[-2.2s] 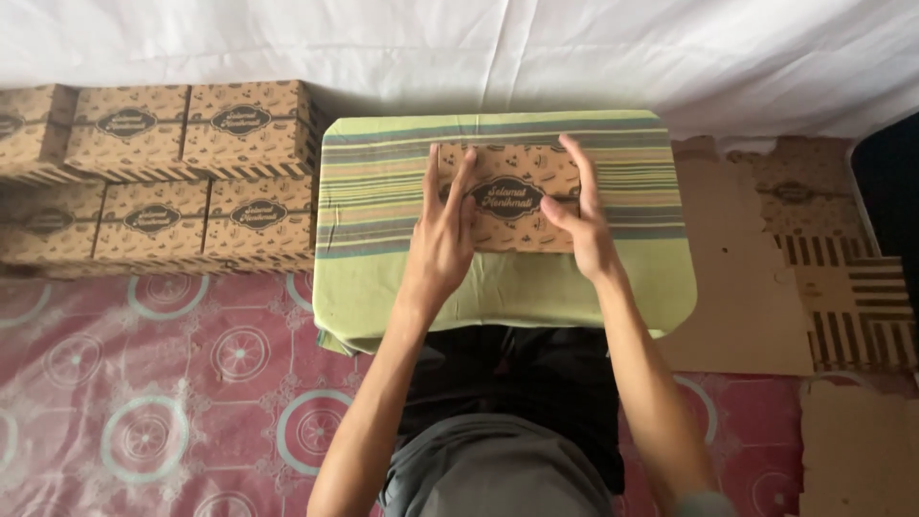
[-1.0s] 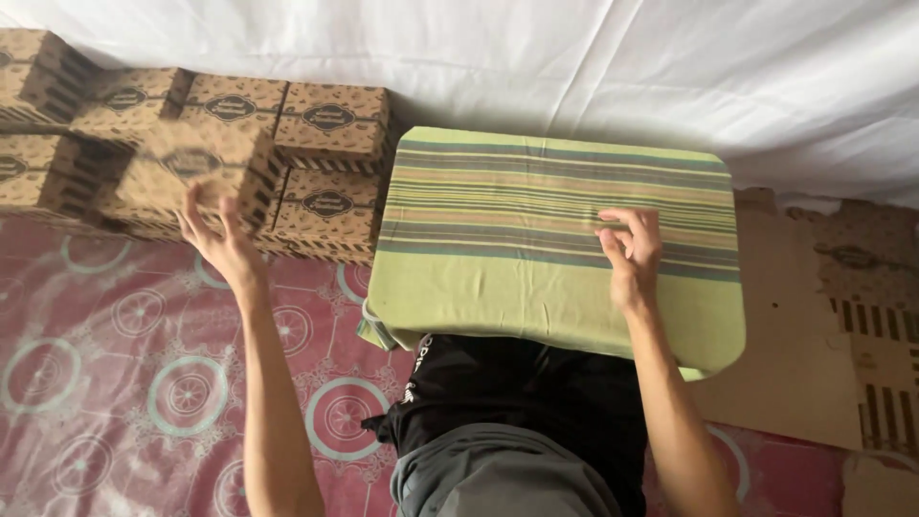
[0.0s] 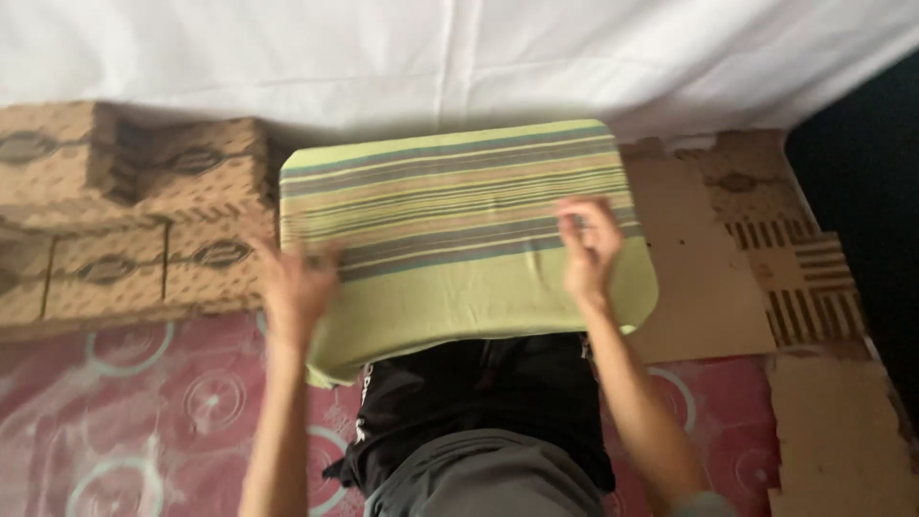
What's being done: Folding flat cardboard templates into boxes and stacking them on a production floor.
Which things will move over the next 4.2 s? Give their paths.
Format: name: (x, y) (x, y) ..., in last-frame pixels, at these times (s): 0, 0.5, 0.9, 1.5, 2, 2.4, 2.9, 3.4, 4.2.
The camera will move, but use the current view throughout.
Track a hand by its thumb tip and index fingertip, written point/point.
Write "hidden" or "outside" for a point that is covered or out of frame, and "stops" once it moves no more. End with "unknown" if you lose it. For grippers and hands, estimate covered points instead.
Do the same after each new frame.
flat cardboard box template: (686, 256) (686, 256) (686, 256) (686, 256) (686, 256) (686, 256) (711, 266) (727, 266) (749, 247)
left hand: (334, 246)/(301, 230) (362, 243)/(338, 212) (338, 242)/(328, 227) (334, 240)/(331, 226) (341, 246)/(338, 231) (337, 245)/(336, 231) (345, 244)/(345, 231) stops
right hand: (556, 211)/(554, 212) (644, 318)/(639, 300) (676, 281)/(666, 270) (670, 327)/(670, 292) (651, 328)/(661, 300) (655, 316)/(660, 307) (648, 312)/(655, 301) (678, 309)/(674, 326) (761, 284)/(760, 291)

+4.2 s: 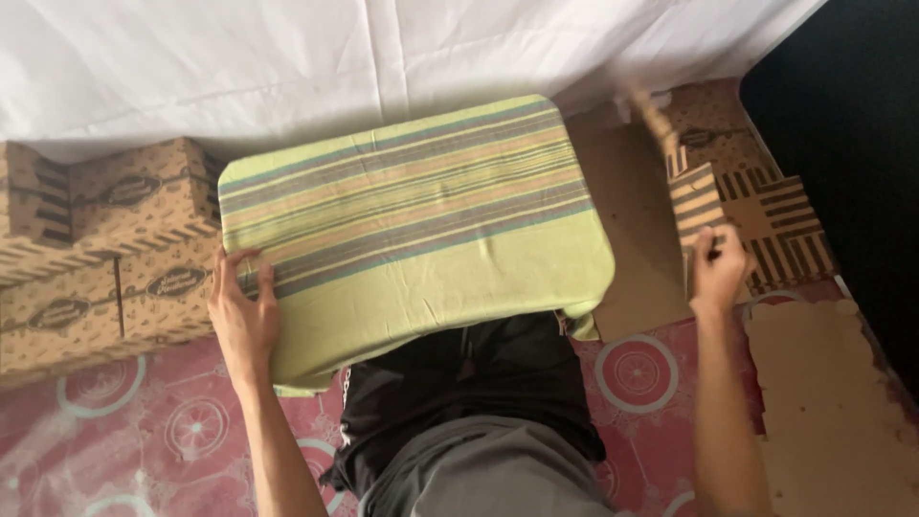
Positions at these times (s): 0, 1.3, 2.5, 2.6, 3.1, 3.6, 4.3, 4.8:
flat cardboard box template: (686, 194) (404, 231) (389, 232) (387, 236) (398, 228) stops
left hand: (267, 266)/(261, 251) (259, 258)/(254, 248) (324, 297)/(316, 285) (316, 299)/(320, 284) (378, 258)/(350, 224) (447, 277)/(416, 210) (473, 313)/(440, 221) (473, 312)/(439, 223)
right hand: (704, 229)/(704, 237) (346, 319)/(344, 312) (528, 248)/(527, 213) (544, 238)/(535, 208) (465, 239)/(466, 189) (448, 261)/(436, 208) (450, 211)/(434, 165) (481, 297)/(462, 250)

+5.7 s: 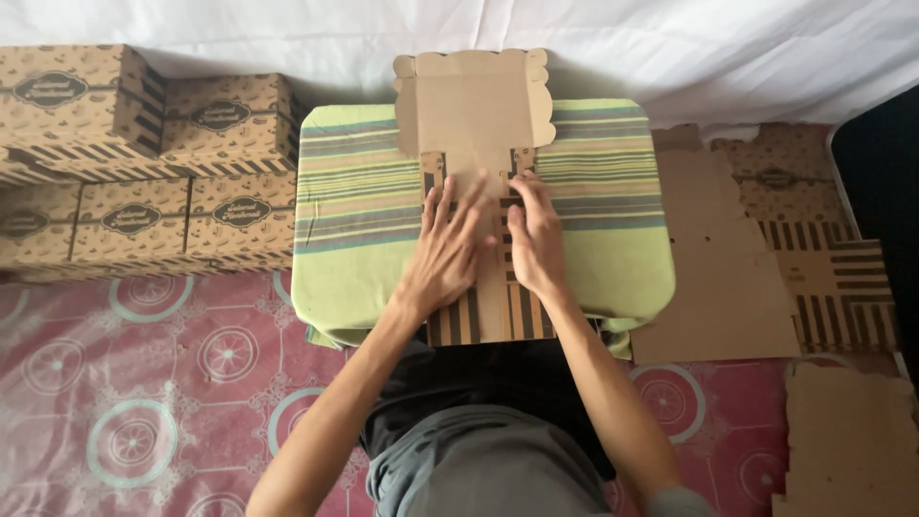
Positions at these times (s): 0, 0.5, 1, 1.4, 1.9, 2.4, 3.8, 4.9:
left hand: (494, 238)/(494, 195) (437, 215)/(429, 175) (444, 286)/(430, 241) (439, 192)/(429, 157) (448, 287)/(436, 242) (445, 232)/(432, 192) (373, 307)/(420, 264) (409, 290)/(385, 287)
right hand: (513, 203)/(507, 180) (450, 295)/(450, 193) (451, 297)/(450, 190) (451, 298)/(453, 193) (454, 296)/(452, 190) (453, 298)/(453, 194) (609, 288)/(564, 267) (582, 278)/(584, 266)

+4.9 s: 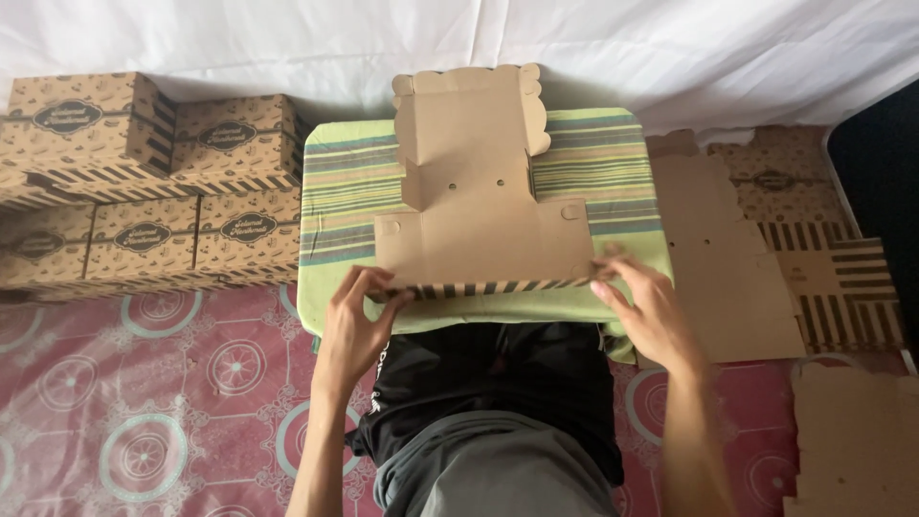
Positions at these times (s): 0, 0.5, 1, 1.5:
left hand: (417, 295)/(394, 292) (451, 298)/(466, 274) (455, 296)/(460, 284) (418, 262)/(419, 252)
right hand: (589, 284)/(591, 272) (504, 322)/(518, 268) (511, 319)/(519, 277) (558, 298)/(559, 259)

